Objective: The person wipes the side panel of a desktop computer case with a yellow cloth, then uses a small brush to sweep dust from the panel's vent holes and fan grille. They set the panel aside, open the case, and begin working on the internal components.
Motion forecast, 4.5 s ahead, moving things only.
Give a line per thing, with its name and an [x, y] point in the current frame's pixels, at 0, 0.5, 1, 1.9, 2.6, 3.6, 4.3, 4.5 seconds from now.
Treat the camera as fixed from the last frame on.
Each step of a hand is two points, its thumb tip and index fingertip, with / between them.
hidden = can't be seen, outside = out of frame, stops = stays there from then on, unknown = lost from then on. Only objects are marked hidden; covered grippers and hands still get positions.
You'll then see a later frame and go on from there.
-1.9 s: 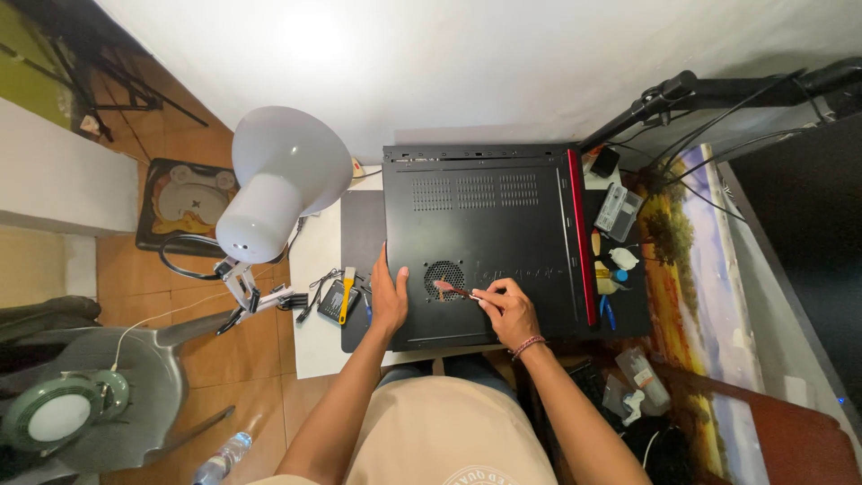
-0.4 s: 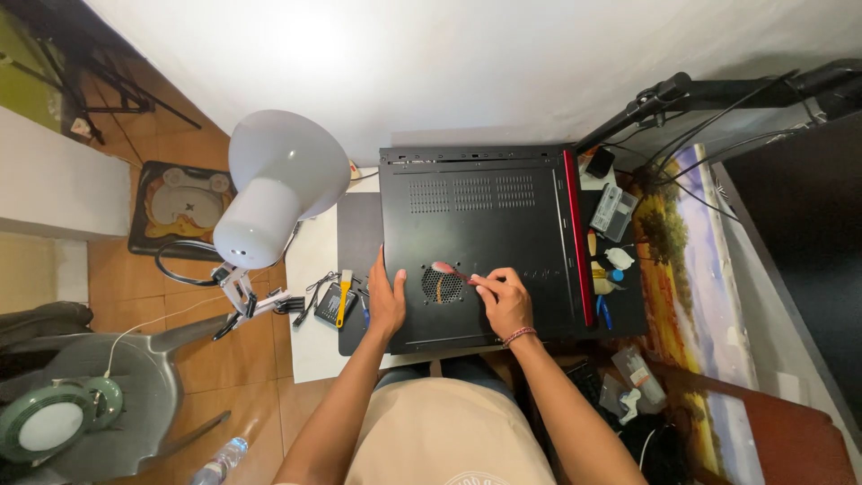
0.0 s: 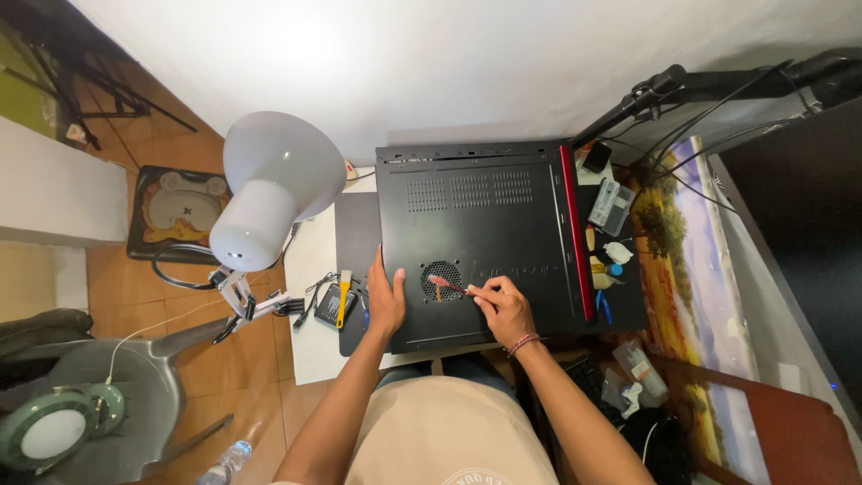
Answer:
red toothbrush: [458, 288] [462, 297] [460, 296] [480, 290] [475, 291] [474, 276] [463, 279] [455, 281]
right hand: [477, 298]/[470, 286] [482, 305]/[473, 295] [482, 301]/[475, 289] [501, 295]/[495, 286] [495, 298]/[488, 288] [492, 283]/[486, 272] [482, 286]/[474, 276] [478, 284]/[471, 274]

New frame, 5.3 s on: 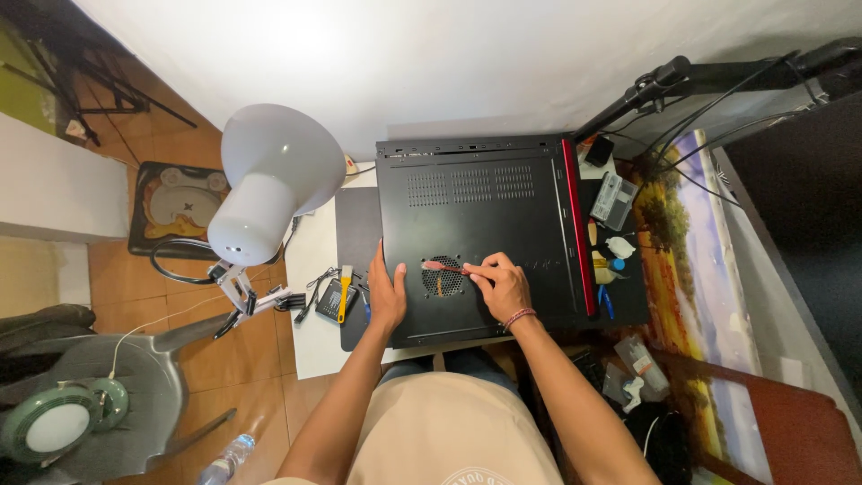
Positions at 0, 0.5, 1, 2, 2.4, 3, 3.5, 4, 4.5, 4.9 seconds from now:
red toothbrush: [454, 269] [459, 279] [461, 289] [519, 281] [549, 284] [586, 283] [579, 280] [586, 299] [582, 323] [581, 295]
right hand: [472, 277]/[465, 269] [477, 289]/[469, 281] [479, 297]/[471, 290] [530, 297]/[530, 284] [555, 302]/[556, 288] [590, 304]/[596, 290] [586, 303]/[591, 287] [590, 320]/[596, 305] [587, 346]/[591, 331] [588, 316]/[593, 301]

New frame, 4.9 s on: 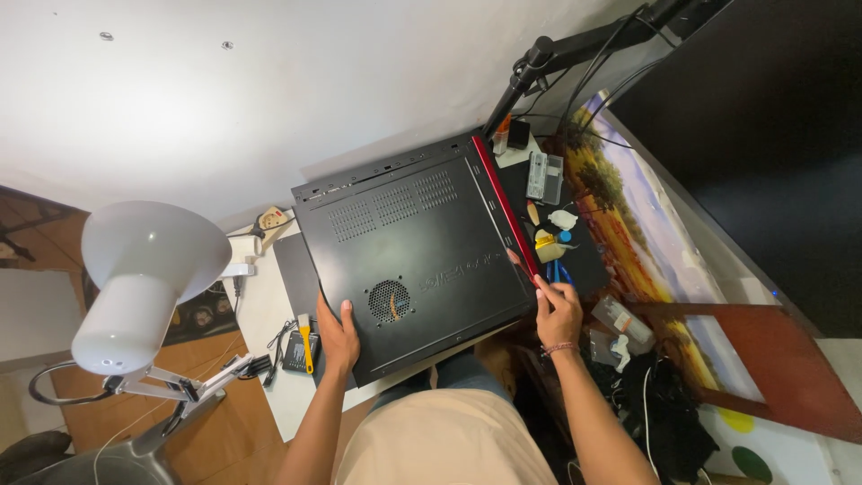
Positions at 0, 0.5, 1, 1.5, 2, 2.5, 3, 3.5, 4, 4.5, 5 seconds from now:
red toothbrush: [528, 273] [514, 224] [509, 187] [484, 175] [469, 175] [417, 209] [388, 216] [390, 221] [394, 224] [379, 217] [374, 216]
left hand: [345, 304]/[323, 286] [348, 301]/[326, 285] [360, 291]/[335, 277] [427, 270]/[406, 247] [397, 268]/[371, 243] [393, 263]/[343, 232] [389, 268]/[338, 236] stops
right hand: [540, 292]/[540, 276] [526, 238]/[521, 223] [525, 200]/[520, 185] [505, 183]/[496, 170] [489, 183]/[474, 178] [439, 213]/[424, 206] [410, 220]/[394, 213] [409, 230]/[396, 219] [410, 240]/[402, 224] [399, 229]/[388, 216] [394, 218]/[381, 213]

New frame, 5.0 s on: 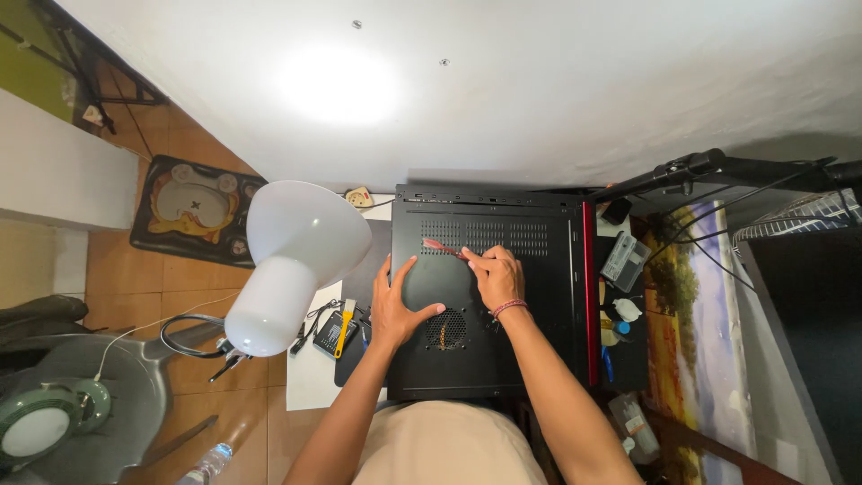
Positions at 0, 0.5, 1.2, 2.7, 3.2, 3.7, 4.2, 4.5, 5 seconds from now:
red toothbrush: [454, 252] [478, 256] [510, 266] [543, 275] [541, 273] [510, 263] [488, 260] [482, 256] [456, 253]
right hand: [471, 264]/[462, 254] [493, 271]/[491, 257] [510, 291]/[513, 273] [533, 300]/[543, 284] [534, 295]/[544, 280] [512, 286]/[521, 270] [490, 284]/[499, 268] [484, 281]/[493, 264] [455, 277]/[462, 259]

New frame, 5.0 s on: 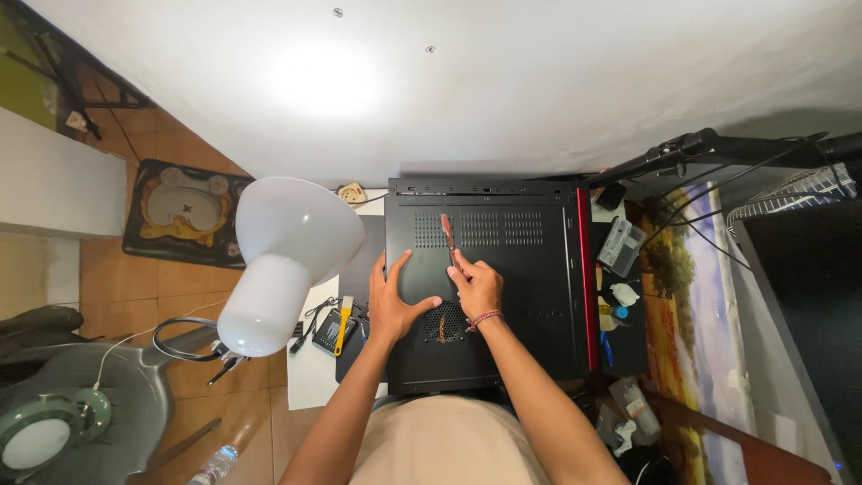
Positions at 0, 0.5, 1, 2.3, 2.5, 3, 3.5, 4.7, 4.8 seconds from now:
red toothbrush: [451, 244] [432, 247] [438, 245] [540, 246] [532, 247] [515, 254] [536, 281] [603, 304] [598, 290]
left hand: [439, 304]/[407, 253] [437, 303]/[406, 252] [437, 304]/[407, 253] [439, 304]/[408, 253] [439, 305]/[408, 253] [437, 304]/[404, 253] [438, 300]/[412, 255] [604, 331]/[608, 309] [606, 329]/[609, 307]
right hand: [452, 268]/[458, 249] [437, 270]/[441, 252] [442, 269]/[447, 250] [527, 268]/[538, 253] [523, 272]/[534, 256] [514, 272]/[520, 259] [541, 302]/[535, 297] [594, 311]/[593, 306] [593, 310]/[589, 300]

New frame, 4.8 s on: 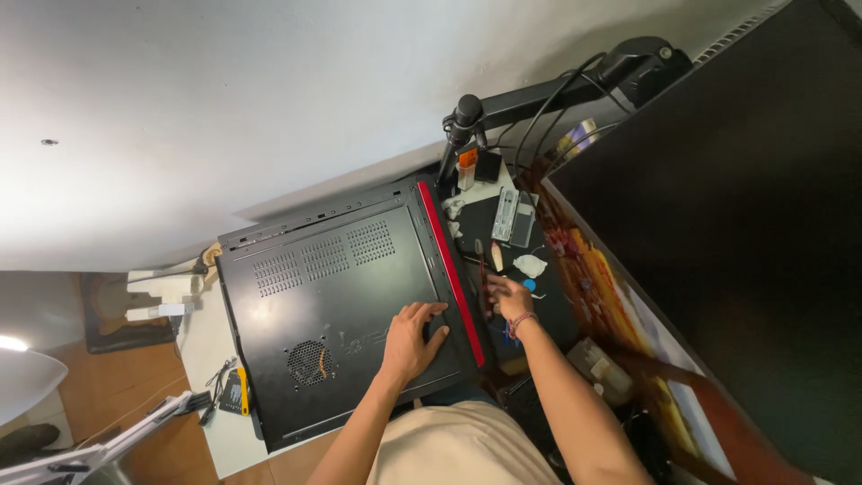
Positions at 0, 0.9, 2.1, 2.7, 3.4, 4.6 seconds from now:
wide paintbrush with red-tipped wooden handle: [500, 268] [502, 281] [304, 367] [271, 374] [300, 378] [285, 374]
left hand: [446, 330]/[444, 307] [458, 320]/[457, 305] [243, 376]/[196, 362] [254, 368]/[237, 351] [249, 368]/[233, 350] [244, 370]/[227, 351]
right hand: [491, 291]/[487, 281] [502, 290]/[515, 273] [296, 369]/[292, 353] [265, 370]/[266, 353] [288, 379]/[292, 365] [273, 376]/[275, 361]

